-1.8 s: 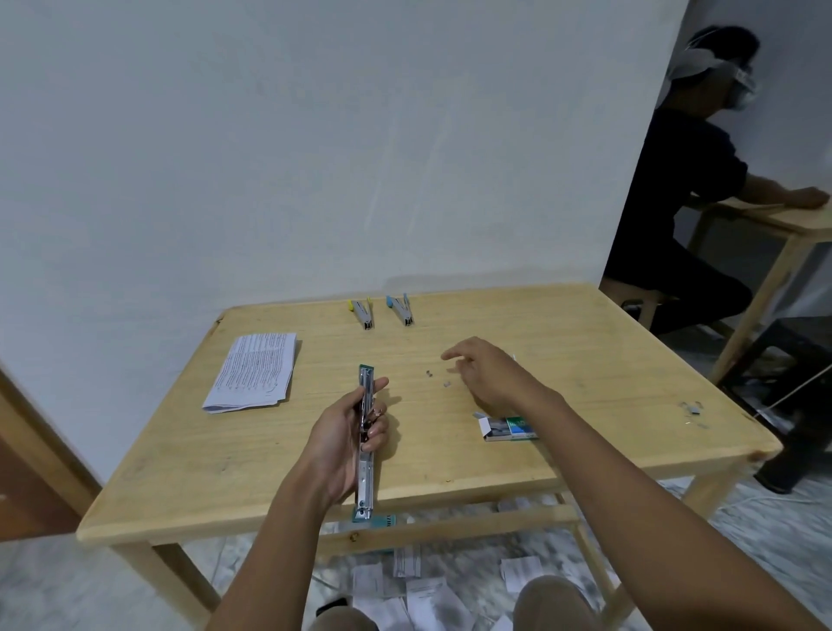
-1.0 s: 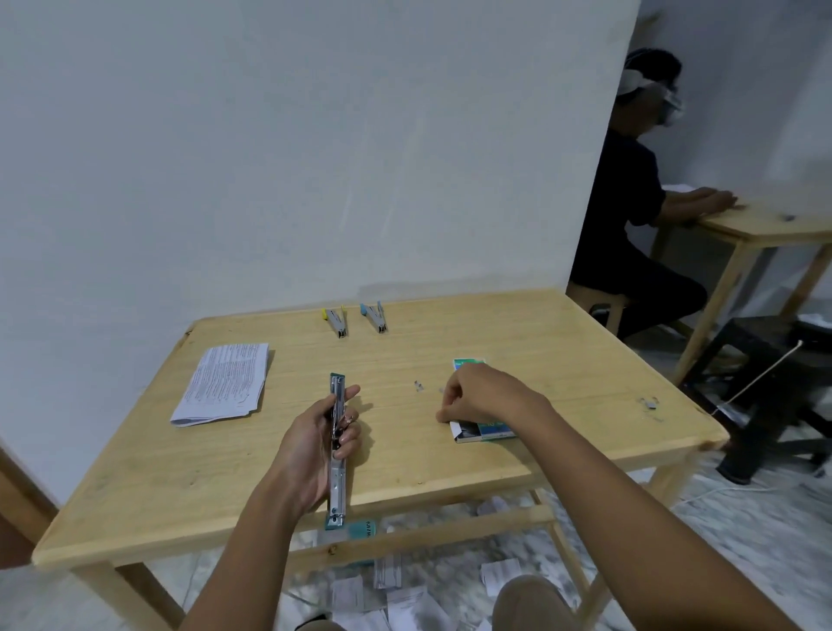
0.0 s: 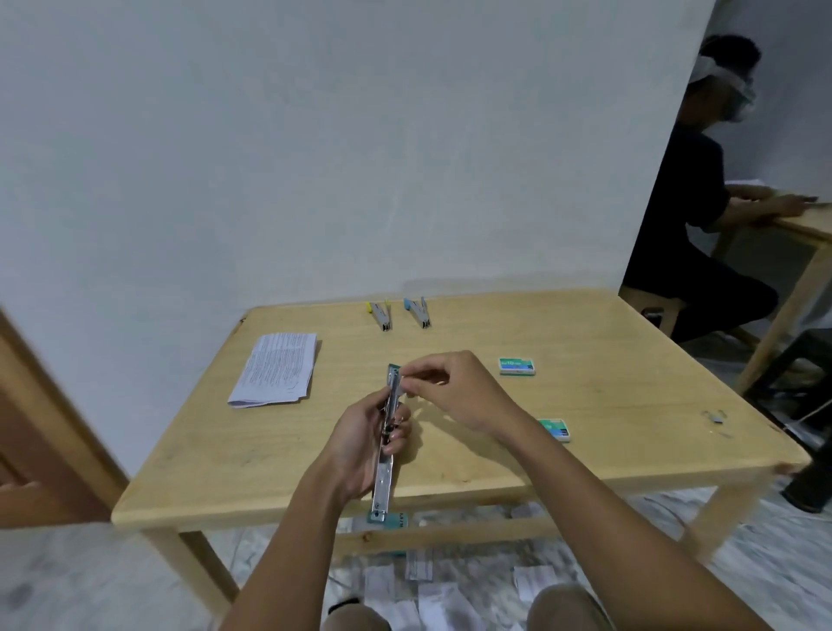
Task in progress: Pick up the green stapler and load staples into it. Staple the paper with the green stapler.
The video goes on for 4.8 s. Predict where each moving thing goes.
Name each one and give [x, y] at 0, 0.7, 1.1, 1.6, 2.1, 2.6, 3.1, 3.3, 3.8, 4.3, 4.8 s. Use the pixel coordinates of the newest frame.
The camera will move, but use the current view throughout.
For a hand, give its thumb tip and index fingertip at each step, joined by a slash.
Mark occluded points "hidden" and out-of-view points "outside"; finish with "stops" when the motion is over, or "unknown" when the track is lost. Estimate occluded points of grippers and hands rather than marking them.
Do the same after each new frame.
green stapler: [386, 442] [385, 444] [385, 445] [383, 444] [383, 444] [384, 444] [385, 438] [383, 427] [402, 408] [404, 394] [430, 373]
left hand: [397, 388]/[411, 395] [394, 390]/[417, 391] [398, 390]/[417, 395] [392, 397]/[400, 407] [389, 395]/[407, 404] [393, 394]/[407, 406] [379, 395]/[389, 394] [375, 396]/[380, 394] [399, 391]/[429, 397] [365, 384]/[394, 391] [276, 382]/[248, 381]
right hand: [406, 383]/[398, 376] [394, 395]/[390, 390] [404, 416]/[388, 417] [414, 395]/[401, 385] [396, 408]/[390, 402] [392, 392]/[389, 391] [380, 518]/[372, 454] [394, 478]/[390, 451] [402, 363]/[392, 393] [402, 341]/[414, 381] [407, 334]/[416, 368]

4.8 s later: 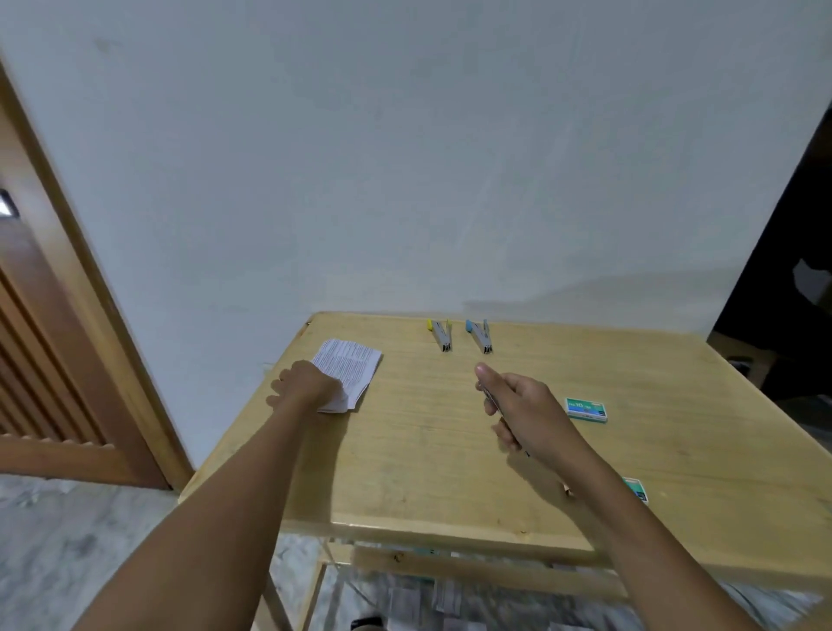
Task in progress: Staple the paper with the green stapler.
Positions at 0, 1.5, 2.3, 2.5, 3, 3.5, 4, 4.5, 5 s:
green stapler: [498, 407] [525, 416] [484, 463] [479, 464] [483, 464] [467, 464] [467, 469] [460, 465] [463, 463]
folded printed paper: [343, 373] [451, 416] [451, 401] [448, 402] [442, 409] [433, 410] [419, 416] [408, 419] [424, 419]
left hand: [335, 389]/[310, 384] [434, 385]/[439, 382] [455, 415]/[455, 423] [451, 414]/[451, 427] [447, 423]/[440, 444] [440, 428]/[438, 425] [439, 428]/[435, 414] [436, 439]/[443, 410] [449, 447]/[449, 421]
right hand: [479, 363]/[481, 398] [481, 405]/[481, 423] [445, 471]/[460, 427] [437, 469]/[459, 422] [457, 457]/[469, 434] [440, 467]/[460, 438] [434, 461]/[454, 437] [417, 469]/[456, 440] [427, 462]/[436, 413]

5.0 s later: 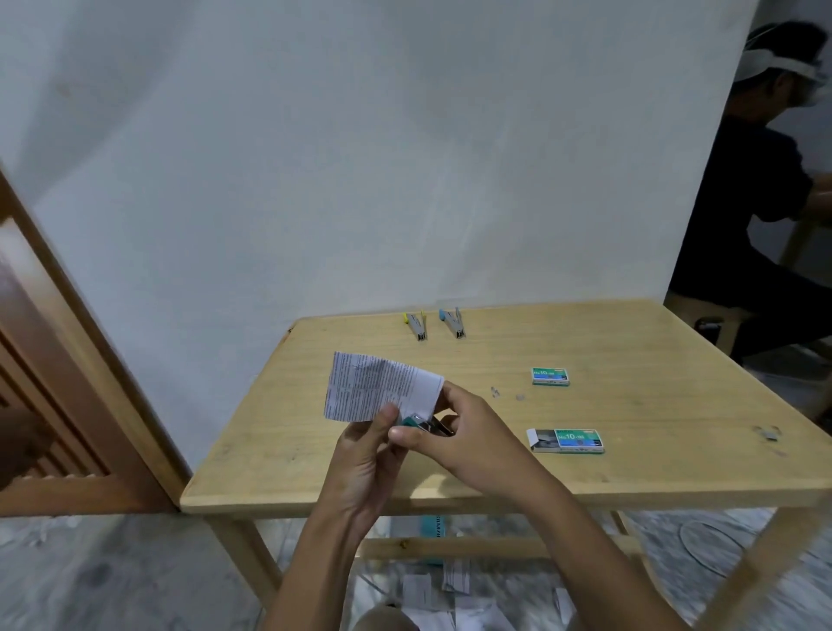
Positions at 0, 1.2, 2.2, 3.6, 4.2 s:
green stapler: [425, 427] [455, 458] [462, 417] [381, 328] [383, 326]
folded printed paper: [382, 389] [421, 371] [353, 386] [336, 380] [336, 335]
left hand: [409, 412]/[414, 394] [456, 434]/[451, 453] [337, 378]/[337, 407] [318, 379]/[318, 396] [319, 324]/[308, 328]
right hand: [391, 428]/[400, 387] [424, 398]/[420, 402] [453, 398]/[452, 425] [383, 343]/[384, 345] [387, 339]/[386, 334]

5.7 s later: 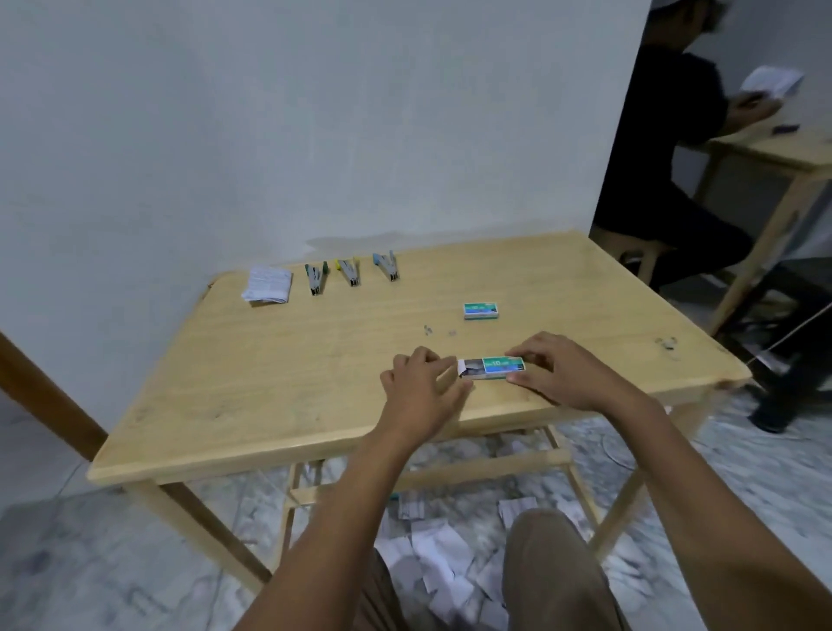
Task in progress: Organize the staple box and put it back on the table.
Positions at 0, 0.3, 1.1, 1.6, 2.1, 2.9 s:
green and blue staple box: [497, 367] [500, 368] [506, 359] [483, 306] [493, 337] [491, 364]
green and blue staple box: [480, 311] [480, 311] [480, 311] [480, 311] [489, 348] [490, 376]
left hand: [467, 372]/[459, 357] [478, 366]/[477, 357] [461, 330]/[433, 310] [465, 330]/[467, 329] [443, 350]/[456, 342] [472, 376]/[469, 351]
right hand: [507, 375]/[505, 354] [508, 374]/[503, 355] [513, 363]/[510, 346] [487, 309]/[488, 298] [498, 343]/[496, 323] [507, 374]/[514, 366]

